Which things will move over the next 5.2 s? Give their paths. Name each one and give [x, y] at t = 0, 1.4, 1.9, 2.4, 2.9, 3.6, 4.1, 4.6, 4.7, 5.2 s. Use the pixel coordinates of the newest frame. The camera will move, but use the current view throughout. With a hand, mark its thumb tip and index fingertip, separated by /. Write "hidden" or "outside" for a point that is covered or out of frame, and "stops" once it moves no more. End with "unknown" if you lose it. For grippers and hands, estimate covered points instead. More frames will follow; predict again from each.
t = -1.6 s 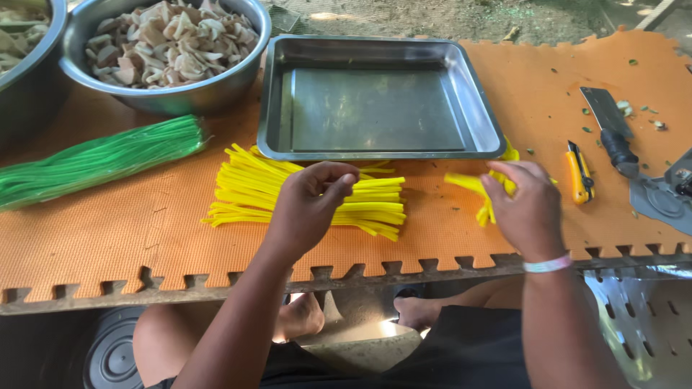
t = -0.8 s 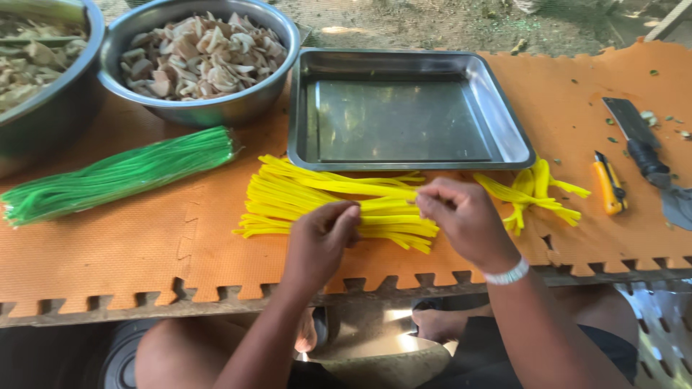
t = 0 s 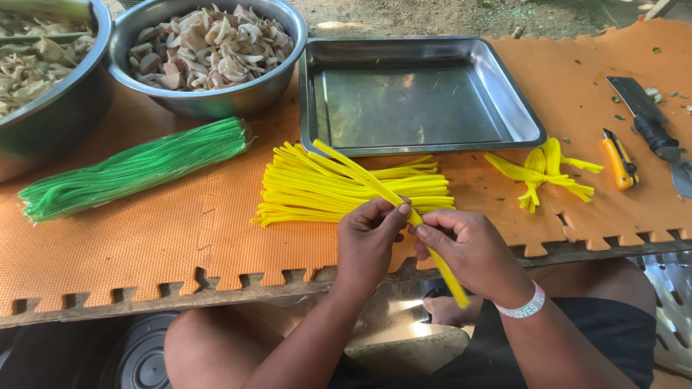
bunch of yellow pipe cleaners: [402, 207] [421, 170] [390, 171] [387, 172] [387, 173] [402, 204] [392, 193] [369, 193] [365, 196] [357, 202]
left hand: [403, 208]/[409, 207] [393, 233]/[391, 239] [399, 208]/[403, 209] [402, 210]/[402, 215] [404, 215]/[405, 219] [411, 240]/[413, 245] [405, 227]/[403, 231] [365, 180]/[360, 172] [357, 180]/[355, 173] [347, 179]/[347, 180]
right hand: [418, 231]/[415, 240] [422, 167]/[413, 180] [396, 139]/[384, 146] [392, 139]/[379, 144] [390, 143]/[378, 148] [408, 152]/[386, 156] [397, 173]/[387, 171] [379, 189]/[374, 185] [382, 171]/[378, 165] [367, 167]/[372, 165]

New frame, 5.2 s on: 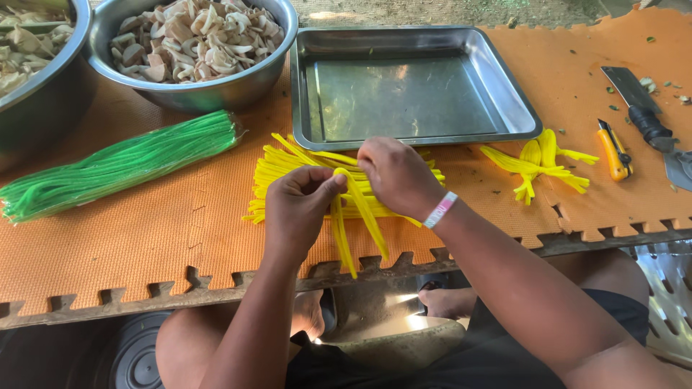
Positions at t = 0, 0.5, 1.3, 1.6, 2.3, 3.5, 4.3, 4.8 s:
bunch of yellow pipe cleaners: [351, 200] [346, 199] [350, 202] [356, 205] [358, 208] [377, 225] [382, 229] [377, 224]
single yellow pipe cleaner: hidden [386, 196] [394, 209] [370, 183] [358, 200] [377, 166] stops
left hand: [341, 177]/[340, 177] [328, 174]/[332, 179] [332, 171]/[335, 180] [354, 181]/[350, 185] [342, 176]/[337, 180] [377, 210]/[369, 208] [384, 219]/[376, 221] [373, 213]/[365, 214]
right hand: [360, 164]/[365, 162] [416, 206]/[416, 177] [393, 218]/[395, 209] [359, 205]/[368, 195] [407, 185]/[411, 181] [380, 127]/[387, 126] [390, 136]/[390, 128] [392, 136]/[401, 113]

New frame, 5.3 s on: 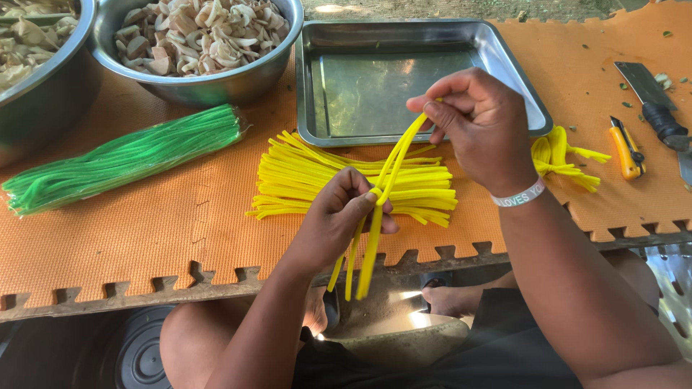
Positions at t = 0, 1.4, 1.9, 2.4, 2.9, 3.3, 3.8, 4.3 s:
bunch of yellow pipe cleaners: [376, 205] [380, 184] [381, 193] [381, 196] [387, 200] [390, 218] [397, 212] [387, 212]
single yellow pipe cleaner: [400, 149] [423, 143] [420, 165] hidden hidden hidden hidden hidden
left hand: [370, 193]/[367, 200] [374, 191]/[382, 193] [378, 200]/[375, 195] [378, 204]/[372, 197] [382, 207]/[380, 210] [392, 208]/[394, 228] [387, 229]/[389, 215] [382, 222]/[381, 213]
right hand: [425, 103]/[433, 97] [470, 93]/[475, 80] [440, 139]/[437, 116] [386, 200]/[391, 199] [397, 204]/[390, 194] [405, 217]/[407, 210] [405, 212]/[405, 214] [395, 216]/[394, 211]

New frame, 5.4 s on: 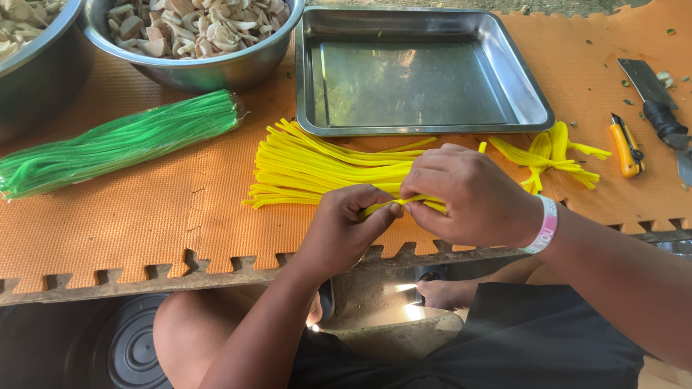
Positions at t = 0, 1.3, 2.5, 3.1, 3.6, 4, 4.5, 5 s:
bunch of yellow pipe cleaners: [399, 202] [407, 211] [364, 191] [379, 196] [384, 195] [382, 193] [380, 195] [389, 198]
left hand: [398, 211]/[396, 208] [409, 222]/[413, 226] [362, 187]/[373, 181] [380, 189]/[385, 183] [388, 191]/[385, 197] [383, 190]/[386, 191] [378, 186]/[388, 177] [393, 204]/[395, 196]
right hand: [410, 209]/[411, 196] [422, 218]/[418, 215] [371, 214]/[373, 192] [379, 210]/[378, 206] [391, 214]/[395, 211] [397, 202]/[395, 201] [382, 211]/[380, 218] [391, 209]/[384, 207]

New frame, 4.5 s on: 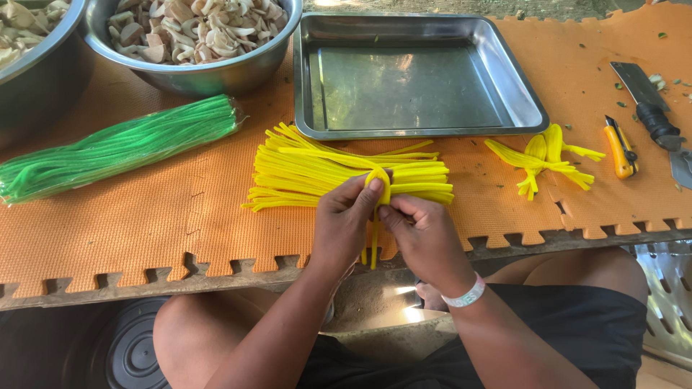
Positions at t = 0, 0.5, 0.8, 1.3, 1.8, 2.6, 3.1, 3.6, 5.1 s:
bunch of yellow pipe cleaners: [378, 194] [388, 197] [386, 198] [382, 200] [388, 193] [392, 184] [385, 186] [382, 196] [377, 195]
left hand: [377, 185]/[387, 177] [391, 203]/[393, 195] [391, 204]/[392, 201] [370, 183]/[374, 182] [346, 170]/[341, 145] [384, 190]/[388, 189] [383, 191]/[389, 194] [362, 173]/[375, 168] [340, 178]/[350, 162]
right hand: [381, 210]/[379, 217] [390, 207]/[383, 206] [388, 214]/[385, 214] [397, 217]/[387, 234] [406, 217]/[400, 234] [408, 206]/[390, 219] [398, 213]/[379, 219] [401, 224]/[400, 244] [404, 214]/[403, 231]

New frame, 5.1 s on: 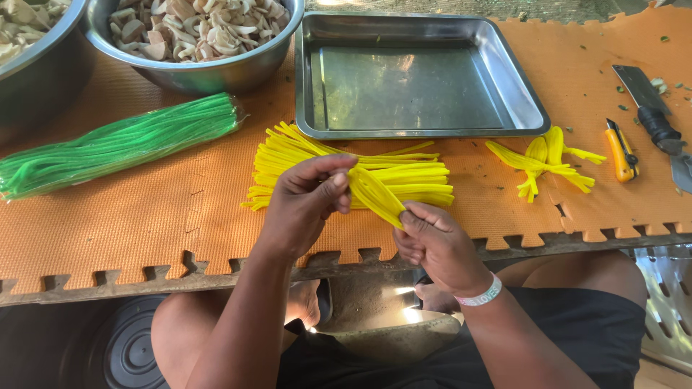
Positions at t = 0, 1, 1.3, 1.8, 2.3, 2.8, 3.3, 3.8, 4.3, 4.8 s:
bunch of yellow pipe cleaners: [376, 196] [377, 198] [378, 199] [381, 195] [387, 192] [387, 188] [379, 190] [372, 205] [366, 206] [373, 196]
left hand: [340, 179]/[350, 163] [344, 184]/[350, 159] [365, 185]/[367, 172] [360, 185]/[364, 171] [374, 202]/[365, 162] [383, 207]/[373, 162] [383, 199]/[369, 170] [351, 176]/[349, 180] [341, 172]/[332, 189] [386, 201]/[390, 201]
right hand: [404, 215]/[402, 232] [401, 219]/[397, 236] [398, 215]/[400, 223] [401, 215]/[394, 235] [402, 213]/[391, 229] [401, 213]/[389, 225] [392, 220]/[387, 237] [388, 230]/[386, 242] [384, 229]/[391, 229] [396, 227]/[390, 246]

